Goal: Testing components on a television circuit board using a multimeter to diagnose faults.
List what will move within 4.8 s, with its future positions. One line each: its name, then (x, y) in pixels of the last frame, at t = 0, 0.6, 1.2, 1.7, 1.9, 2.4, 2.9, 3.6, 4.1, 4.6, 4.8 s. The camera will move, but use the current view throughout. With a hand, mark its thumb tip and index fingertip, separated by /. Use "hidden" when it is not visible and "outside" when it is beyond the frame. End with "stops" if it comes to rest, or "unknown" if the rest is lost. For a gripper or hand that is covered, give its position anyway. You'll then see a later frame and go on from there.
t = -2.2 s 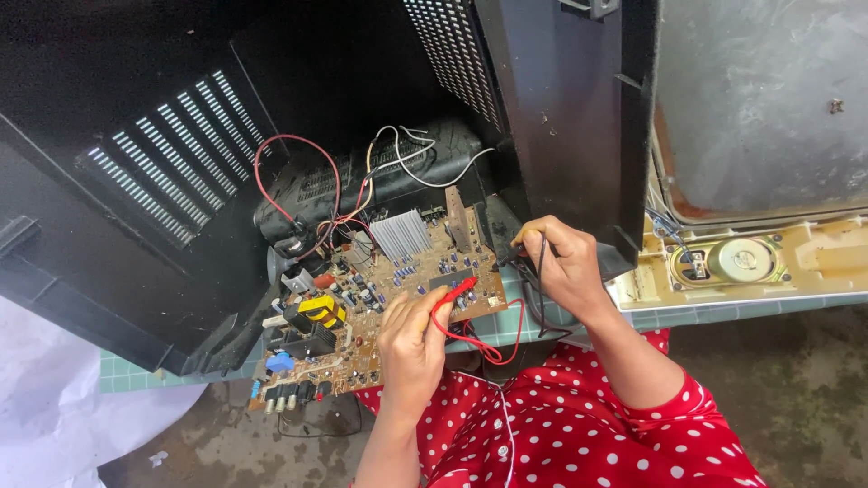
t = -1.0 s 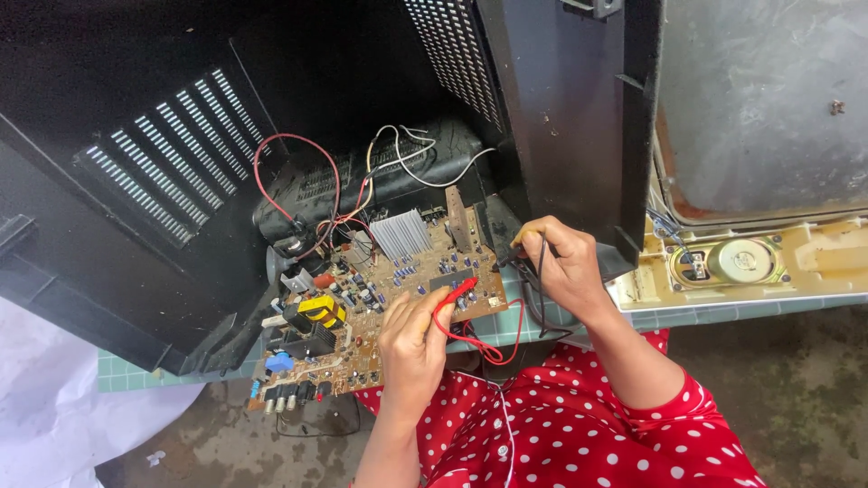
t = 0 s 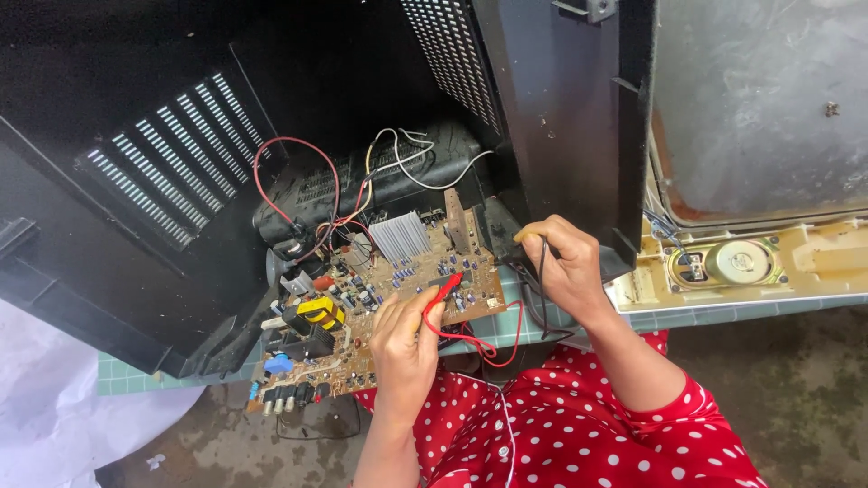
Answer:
black multimeter probe: (515, 252) (498, 252) (495, 253) (494, 253) (493, 253) (493, 253) (493, 254) (484, 264) stops
right hand: (524, 239)/(520, 239) (514, 246)/(507, 240) (511, 248)/(504, 240) (511, 248)/(504, 240) (511, 248)/(504, 240) (511, 249)/(504, 241) (511, 249)/(505, 240) (503, 269)/(495, 262) stops

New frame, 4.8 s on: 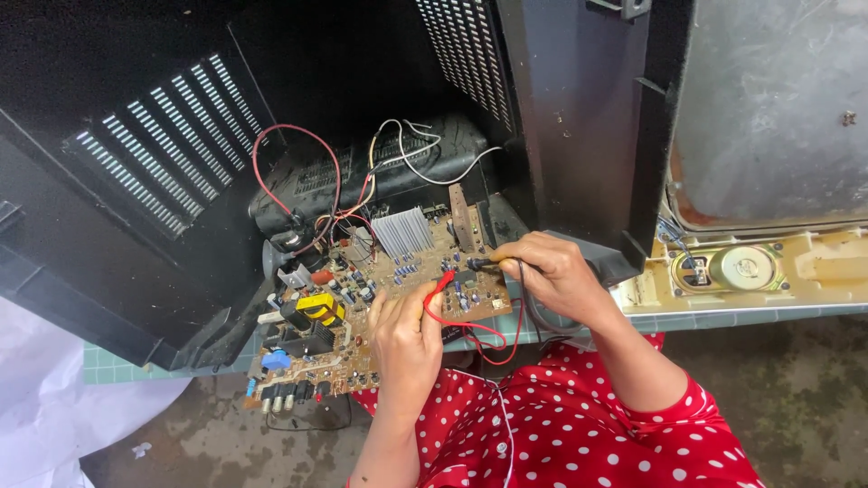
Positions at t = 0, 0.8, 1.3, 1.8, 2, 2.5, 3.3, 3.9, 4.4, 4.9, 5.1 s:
red multimeter probe: (441, 285) (384, 302) (297, 370) (364, 331) (385, 303) (405, 275) (411, 267) stops
black multimeter probe: (484, 262) (480, 261) (487, 261) (460, 257) (455, 250) stops
left hand: (438, 301)/(433, 287) (386, 312)/(381, 295) (298, 393)/(284, 381) (363, 349)/(361, 333) (385, 312)/(387, 297) (395, 282)/(402, 270) (402, 277)/(406, 263) (405, 281)/(409, 267) stops
right hand: (505, 266)/(497, 259) (507, 260)/(498, 250) (508, 262)/(500, 251) (479, 257)/(472, 252) (473, 252)/(466, 244) (473, 249)/(473, 239) (471, 253)/(468, 244) stops

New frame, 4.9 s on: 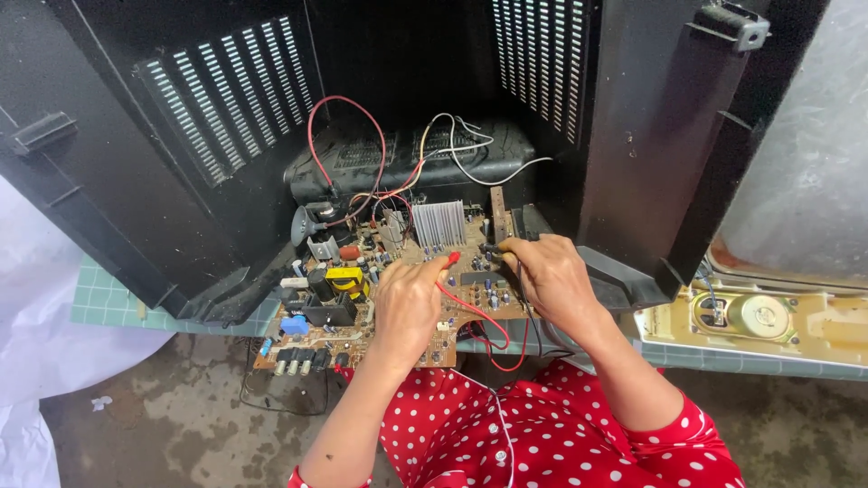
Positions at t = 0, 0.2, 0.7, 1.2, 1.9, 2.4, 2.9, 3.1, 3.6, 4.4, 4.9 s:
red multimeter probe: (449, 262) (449, 262) (449, 262) (444, 265) (415, 297) (412, 297) (398, 298) (406, 295) (420, 307) (406, 327) (404, 337)
black multimeter probe: (495, 249) (496, 250) (496, 250) (494, 250) (495, 251) (492, 250) (497, 257) (480, 280) (479, 293) (482, 313) (484, 318)
left hand: (442, 271)/(445, 259) (444, 272)/(446, 261) (443, 273)/(446, 261) (437, 271)/(441, 261) (408, 315)/(406, 300) (409, 310)/(408, 296) (396, 309)/(392, 296) (400, 305)/(394, 285) (410, 317)/(406, 302) (394, 343)/(395, 325) (387, 353)/(378, 328)
right hand: (506, 253)/(504, 249) (507, 255)/(505, 249) (507, 255)/(505, 248) (508, 256)/(506, 249) (508, 261)/(507, 247) (509, 257)/(507, 250) (525, 270)/(514, 258) (515, 296)/(504, 282) (502, 305)/(489, 296) (506, 309)/(494, 306) (505, 323)/(502, 312)

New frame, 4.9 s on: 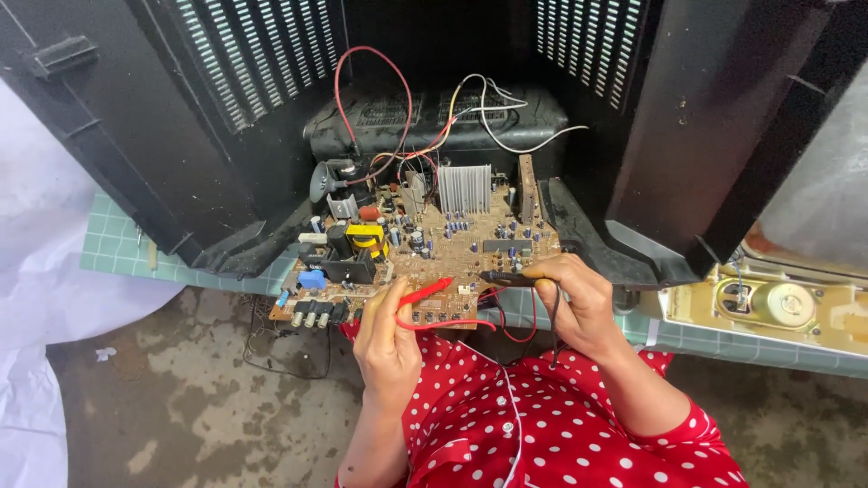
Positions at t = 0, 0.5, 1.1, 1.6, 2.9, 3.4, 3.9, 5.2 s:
red multimeter probe: (427, 291) (433, 288) (432, 288) (418, 290) (414, 292) (450, 297) (461, 295) (473, 295)
black multimeter probe: (510, 278) (508, 279) (508, 277) (506, 277) (473, 285) (517, 281) (522, 280) (541, 284)
left hand: (409, 307)/(403, 279) (417, 299)/(411, 274) (427, 302)/(424, 284) (406, 307)/(397, 289) (409, 317)/(402, 297) (439, 321)/(433, 301) (450, 311)/(446, 290) (460, 312)/(456, 292)
right hand: (532, 284)/(528, 273) (540, 283)/(526, 277) (542, 281)/(527, 274) (532, 284)/(527, 275) (495, 300)/(492, 288) (540, 290)/(535, 279) (538, 288)/(536, 278) (562, 294)/(558, 288)

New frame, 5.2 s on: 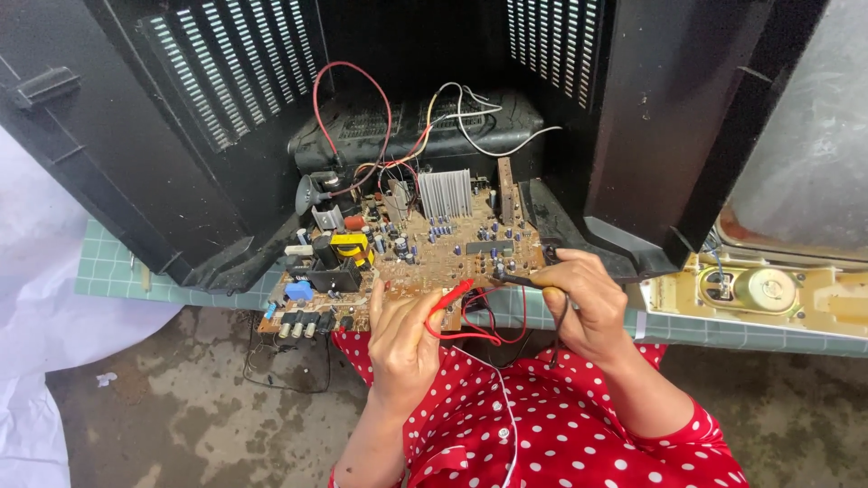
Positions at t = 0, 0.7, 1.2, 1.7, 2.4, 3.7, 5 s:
red multimeter probe: (453, 296) (467, 294) (467, 295) (467, 298) (307, 320) (330, 332) (326, 320)
black multimeter probe: (519, 281) (524, 285) (523, 286) (523, 287) (444, 276) (410, 302) (414, 282)
left hand: (442, 313)/(436, 294) (457, 314)/(452, 294) (457, 315)/(450, 294) (458, 315)/(453, 295) (290, 348)/(273, 334) (323, 348)/(309, 331) (319, 330)/(303, 328)
right hand: (540, 289)/(537, 283) (543, 292)/(541, 287) (540, 294)/(539, 287) (543, 296)/(540, 291) (466, 275)/(462, 265) (428, 305)/(427, 295) (430, 282)/(428, 270)

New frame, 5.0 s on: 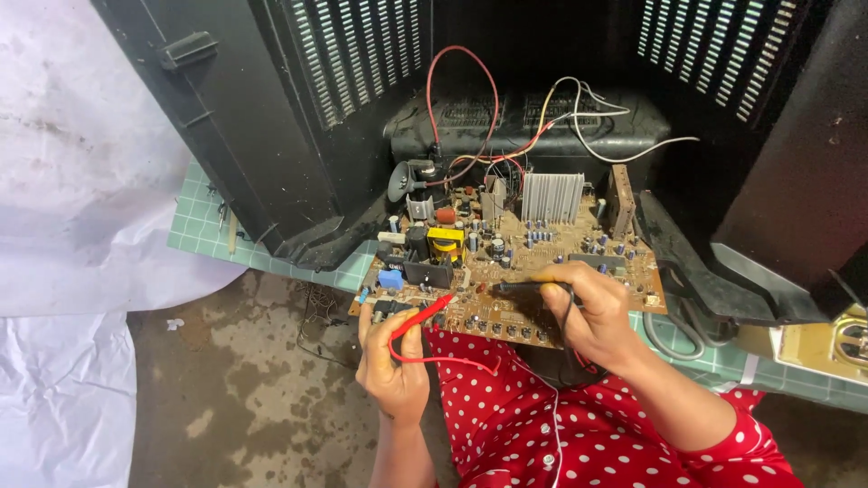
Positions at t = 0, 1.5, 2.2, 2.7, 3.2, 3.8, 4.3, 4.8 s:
red multimeter probe: (426, 313) (446, 294) (446, 291) stops
black multimeter probe: (521, 287) (510, 272) (512, 271) (510, 270) (506, 275) (506, 297) stops
left hand: (416, 323)/(404, 319) (435, 312)/(429, 297) (432, 310)/(427, 295) (434, 311)/(429, 295) stops
right hand: (540, 290)/(538, 277) (525, 282)/(526, 277) (527, 280)/(528, 275) (528, 281)/(526, 273) (525, 291)/(524, 280) (533, 301)/(530, 300) stops

